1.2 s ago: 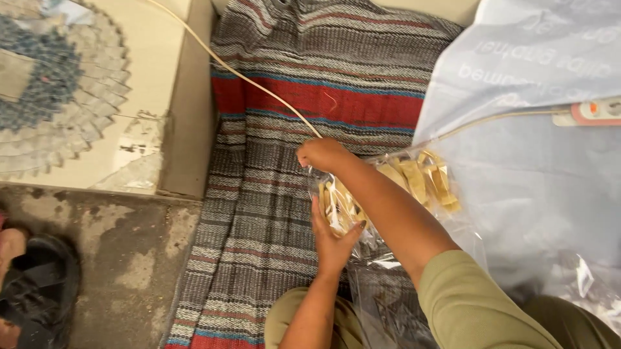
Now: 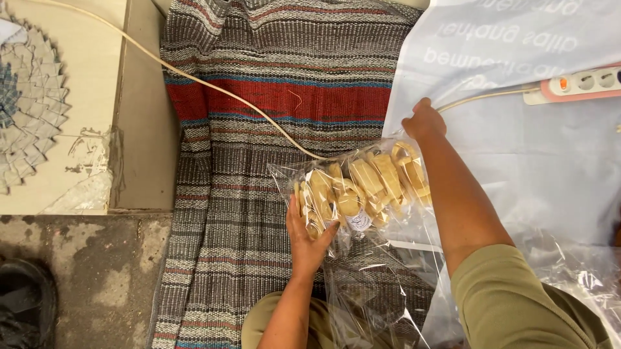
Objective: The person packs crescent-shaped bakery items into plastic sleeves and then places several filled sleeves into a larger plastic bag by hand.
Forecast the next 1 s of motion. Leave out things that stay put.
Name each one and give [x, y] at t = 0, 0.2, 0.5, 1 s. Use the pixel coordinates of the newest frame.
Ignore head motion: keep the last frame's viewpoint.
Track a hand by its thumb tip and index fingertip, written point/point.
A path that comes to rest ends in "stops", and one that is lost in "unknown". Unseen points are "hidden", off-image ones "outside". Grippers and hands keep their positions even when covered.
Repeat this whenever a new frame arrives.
left hand: [338, 224]/[290, 195] [334, 223]/[289, 194] [332, 220]/[286, 194] [316, 217]/[277, 202]
right hand: [404, 119]/[418, 112] [427, 110]/[432, 104] [422, 118]/[416, 113] [306, 181]/[299, 168]

